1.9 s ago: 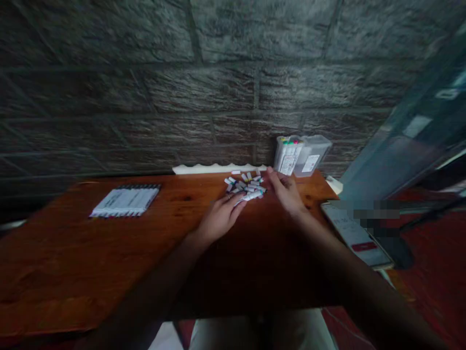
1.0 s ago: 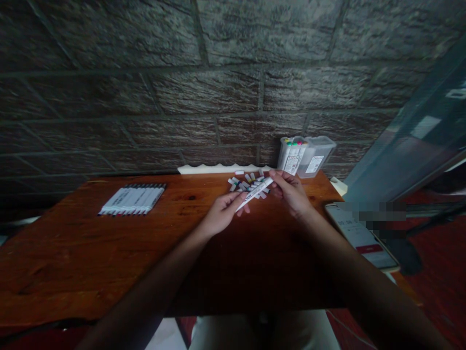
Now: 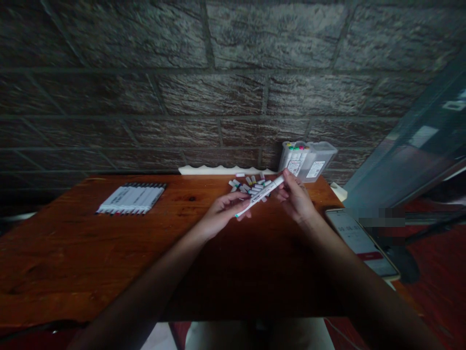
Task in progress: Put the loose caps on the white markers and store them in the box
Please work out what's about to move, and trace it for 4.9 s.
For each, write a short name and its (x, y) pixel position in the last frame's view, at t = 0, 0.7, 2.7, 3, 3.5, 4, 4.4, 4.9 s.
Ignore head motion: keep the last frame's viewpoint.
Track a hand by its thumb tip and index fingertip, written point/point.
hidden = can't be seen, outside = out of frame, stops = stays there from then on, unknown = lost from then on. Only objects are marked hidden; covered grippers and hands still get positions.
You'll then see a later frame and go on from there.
white marker with teal ends: (261, 194) (264, 200) (290, 145) (289, 158) (286, 161) stops
left hand: (250, 204)/(253, 201) (257, 217)/(261, 211) (253, 205)/(258, 208) (254, 207)/(258, 209) stops
right hand: (285, 170)/(284, 183) (281, 174)/(274, 177) (290, 131)/(293, 129) (297, 138)/(294, 142) (297, 146)/(298, 143) (300, 147)/(297, 145) unknown

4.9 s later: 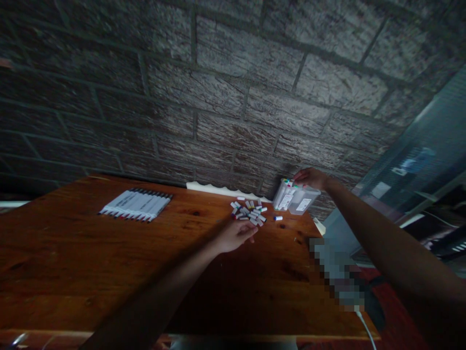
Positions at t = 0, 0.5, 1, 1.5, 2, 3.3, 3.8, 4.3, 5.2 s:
white dual-tip marker with grey band: (162, 208) (162, 208) (162, 208) (162, 208) (162, 208) (162, 208) (162, 208) (162, 208) (178, 210)
left hand: (259, 230)/(259, 234) (258, 230)/(259, 233) (258, 231)/(258, 234) (258, 231)/(258, 235) (258, 231)/(257, 234) (258, 231)/(257, 235) (258, 230)/(257, 234) (225, 210)/(222, 211) (198, 207)/(196, 207)
right hand: (296, 184)/(293, 182) (290, 186)/(288, 184) (294, 182)/(292, 182) (288, 185)/(289, 183) (294, 183)/(290, 184) (295, 183)/(295, 184) (299, 182)/(299, 183) (266, 213)/(268, 225) (264, 213)/(266, 226)

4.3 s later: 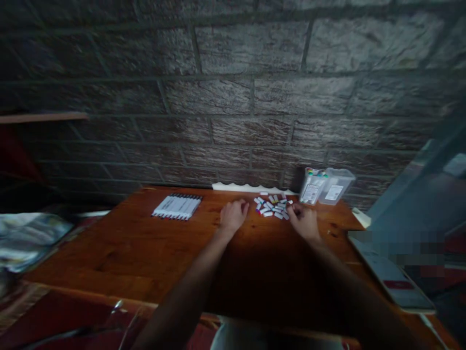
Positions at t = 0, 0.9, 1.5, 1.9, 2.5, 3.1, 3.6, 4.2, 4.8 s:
white dual-tip marker with grey band: (194, 208) (204, 210) (264, 210) (264, 212) (262, 211) (261, 209) (271, 216) (298, 195) (306, 206)
left hand: (246, 207)/(243, 208) (222, 207)/(221, 207) (260, 209)/(260, 203) (259, 210)/(259, 203) (256, 206)/(255, 200) (256, 203)/(254, 198) (267, 216)/(266, 208) (263, 216)/(266, 213) (263, 206)/(265, 206)
right hand: (287, 207)/(291, 219) (286, 207)/(289, 220) (279, 217)/(277, 216) (281, 218)/(277, 217) (279, 220)/(275, 219) (277, 214)/(275, 215) (269, 227)/(280, 224) (296, 202)/(287, 195) (295, 197)/(297, 208)

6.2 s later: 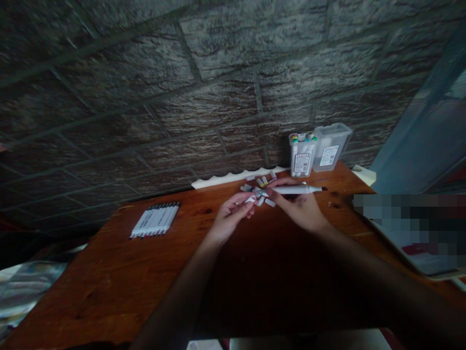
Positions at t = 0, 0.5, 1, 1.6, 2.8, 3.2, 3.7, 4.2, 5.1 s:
white dual-tip marker with grey band: (296, 190) (306, 179) (289, 190) (286, 193) (284, 187) (293, 187) (279, 198) (295, 186) (293, 179)
white cap with pink end: (251, 199) (245, 201) (260, 201) (261, 202) (259, 203) stops
left hand: (253, 204)/(256, 196) (247, 205)/(247, 199) (250, 205)/(253, 202) (260, 210)/(264, 198) (263, 210)/(264, 205) (263, 210)/(263, 204) (259, 207)/(261, 203) stops
right hand: (269, 192)/(269, 188) (282, 179)/(281, 179) (279, 191)/(277, 185) (266, 200)/(268, 192) (268, 193)/(264, 183) (270, 199)/(266, 195) (265, 204)/(258, 199) (272, 196)/(270, 195) (274, 190)/(278, 195)

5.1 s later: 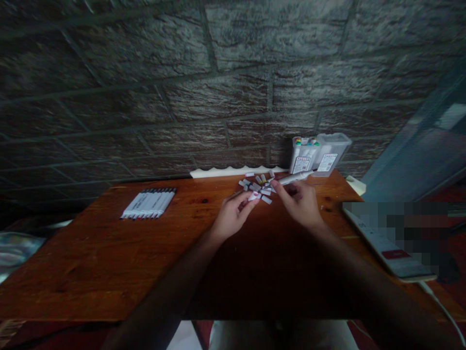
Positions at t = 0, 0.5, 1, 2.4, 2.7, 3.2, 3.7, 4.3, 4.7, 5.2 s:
white dual-tip marker with grey band: (293, 178) (292, 174) (296, 177) (290, 184) (290, 184) (280, 173) (286, 176) (288, 182) (283, 186) (281, 191)
right hand: (274, 185)/(276, 191) (277, 177)/(279, 186) (276, 180)/(274, 182) (275, 183)/(270, 176) (277, 181)/(272, 168) (281, 178)/(276, 163) (283, 174)/(286, 169) (275, 185)/(275, 178) (270, 189)/(267, 182) (265, 196)/(262, 191)

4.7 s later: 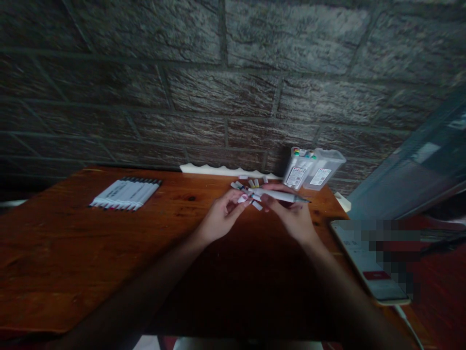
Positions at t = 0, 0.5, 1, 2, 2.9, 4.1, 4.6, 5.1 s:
white dual-tip marker with grey band: (279, 195) (276, 200) (290, 192) (294, 188) (291, 190) (286, 189) (284, 191) (273, 197)
white cap with pink end: (243, 198) (244, 199) (244, 200) (231, 190) (249, 199) (249, 199) (249, 199) hidden
white cap with reddish end: hidden hidden hidden hidden hidden (229, 179) (235, 190) (244, 194)
left hand: (249, 203)/(249, 199) (248, 205)/(249, 199) (248, 205)/(250, 201) (233, 193)/(231, 187) (252, 207)/(254, 202) (229, 183)/(232, 170) (234, 187)/(232, 184) (240, 194)/(239, 188)
right hand: (265, 196)/(263, 189) (259, 203)/(255, 197) (274, 191)/(272, 184) (279, 184)/(277, 184) (277, 185)/(272, 188) (282, 182)/(280, 192) (273, 189)/(267, 187) (260, 200)/(257, 191)

